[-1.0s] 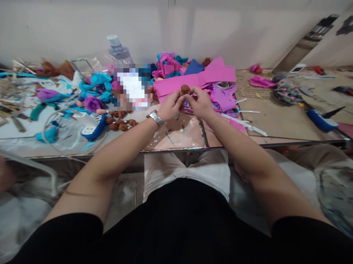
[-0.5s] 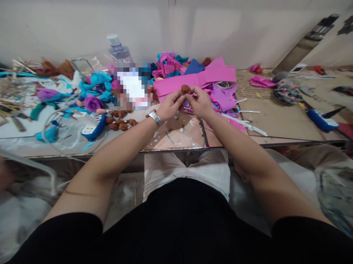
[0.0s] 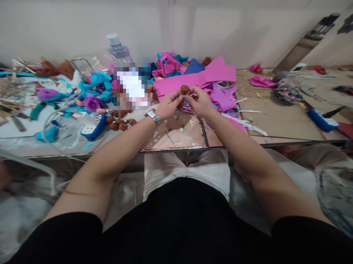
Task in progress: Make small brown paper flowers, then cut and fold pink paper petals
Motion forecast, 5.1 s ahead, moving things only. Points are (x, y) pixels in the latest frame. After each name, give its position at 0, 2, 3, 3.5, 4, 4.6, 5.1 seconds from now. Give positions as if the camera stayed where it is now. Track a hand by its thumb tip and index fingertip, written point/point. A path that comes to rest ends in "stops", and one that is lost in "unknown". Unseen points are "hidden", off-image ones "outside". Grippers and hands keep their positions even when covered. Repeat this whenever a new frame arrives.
left hand: (186, 94)/(183, 102) (188, 93)/(182, 99) (186, 94)/(181, 99) (187, 104)/(183, 96) (185, 103)/(184, 97) (187, 102)/(183, 92) (186, 97)/(180, 92)

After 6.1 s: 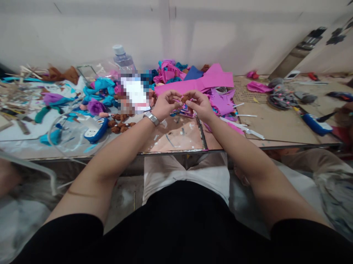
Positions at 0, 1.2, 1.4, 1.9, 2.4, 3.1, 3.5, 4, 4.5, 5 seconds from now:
small brown paper flower: (185, 98) (179, 94) (149, 107) (127, 115) stops
small scissors: hidden hidden hidden hidden hidden hidden hidden (181, 116) (184, 115) (189, 104)
white tape ring: hidden hidden hidden (185, 100) (185, 100) (185, 100) (188, 98) (202, 91) (204, 95) (204, 95)
left hand: (184, 105)/(180, 97) (186, 104)/(183, 109) unknown
right hand: (185, 101)/(183, 96) (176, 102)/(174, 92) (154, 112)/(143, 105) (136, 118)/(128, 120) (174, 106)/(170, 106) (189, 115)/(188, 114) (190, 107)/(191, 110) (202, 95)/(201, 92) (183, 118)/(179, 112) (190, 105)/(187, 107)

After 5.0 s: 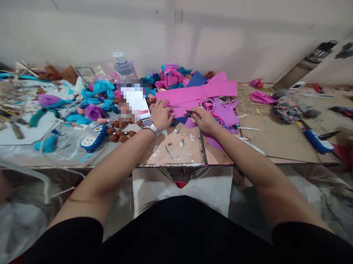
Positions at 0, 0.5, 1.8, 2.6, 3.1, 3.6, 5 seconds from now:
large pink paper sheet: (196, 96) (197, 94) hidden (242, 140) (192, 152) (190, 144) (188, 133)
small scissors: (191, 113) (202, 109) hidden (223, 83) (178, 152) (216, 98) (218, 101)
left hand: (173, 113)/(173, 110) (176, 107)/(174, 97) (174, 104)/(179, 102) unknown
right hand: (192, 114)/(189, 116) (198, 112)/(197, 105) unknown

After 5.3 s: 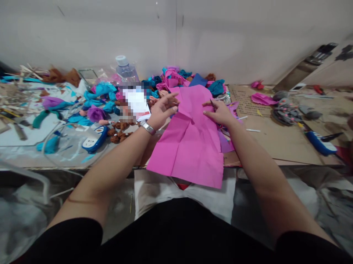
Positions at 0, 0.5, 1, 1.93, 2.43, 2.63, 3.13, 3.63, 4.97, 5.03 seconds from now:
large pink paper sheet: (189, 137) (190, 136) (191, 132) (195, 131) (190, 129) (191, 128) (192, 135) (197, 133) (195, 130) (195, 130)
small scissors: (213, 106) (220, 101) (223, 99) (230, 96) (222, 99) (216, 103) (191, 126) (201, 117) (212, 108) (212, 108)
left hand: (181, 109)/(179, 95) (174, 122)/(182, 113) (173, 120)/(177, 109) (177, 111)/(176, 107) (168, 115)/(174, 96) (168, 114)/(172, 95) (173, 114)/(178, 97) (179, 116)/(186, 103) (180, 115)/(181, 109) (179, 115)/(180, 107)
right hand: (204, 113)/(202, 106) (213, 113)/(208, 104) (215, 111)/(212, 102) (217, 106)/(217, 96) (210, 110)/(209, 98) (206, 111)/(204, 101) (191, 128)/(179, 122) (201, 118)/(192, 115) (204, 111)/(201, 103) (203, 110)/(202, 101)

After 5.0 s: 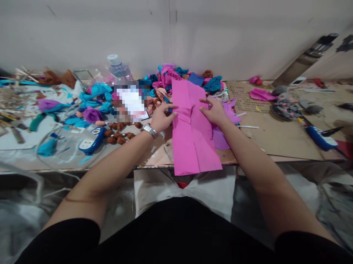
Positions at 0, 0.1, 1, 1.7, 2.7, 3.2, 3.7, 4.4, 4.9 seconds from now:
large pink paper sheet: (193, 128) (192, 128) (197, 128) (199, 128) (190, 112) (182, 104) (187, 104) (184, 103) (184, 98)
small scissors: (210, 105) (210, 105) (210, 101) (211, 101) (204, 94) (204, 98) (204, 103) (192, 110) (202, 107)
left hand: (176, 114)/(178, 108) (175, 113)/(177, 106) (179, 118)/(180, 112) (185, 119)/(185, 115) (175, 117)/(176, 106) (170, 116)/(168, 98) (176, 117)/(177, 107) (178, 118)/(180, 103) (177, 117)/(176, 98)
right hand: (201, 108)/(198, 100) (200, 108)/(198, 99) (203, 110)/(200, 97) (202, 114)/(194, 97) (199, 101)/(196, 89) unknown

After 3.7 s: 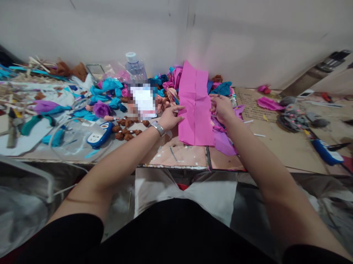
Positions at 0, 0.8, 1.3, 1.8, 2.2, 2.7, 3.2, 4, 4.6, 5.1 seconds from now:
large pink paper sheet: (195, 106) (193, 105) (194, 101) (196, 100) (195, 96) (190, 90) (190, 90) (193, 95) (190, 94) (197, 97)
small scissors: (213, 107) (202, 114) (211, 111) (221, 109) (219, 112) (196, 126) (194, 129) (195, 130) (196, 129) (206, 122)
left hand: (184, 119)/(185, 108) (187, 120)/(189, 105) (185, 119)/(186, 99) (190, 122)/(189, 104) (188, 119)/(187, 100) (188, 112)/(177, 88) (188, 111)/(179, 87) (192, 118)/(183, 95) (190, 115)/(182, 96) (184, 110)/(187, 94)
right hand: (209, 96)/(209, 97) (192, 118)/(194, 115) unknown

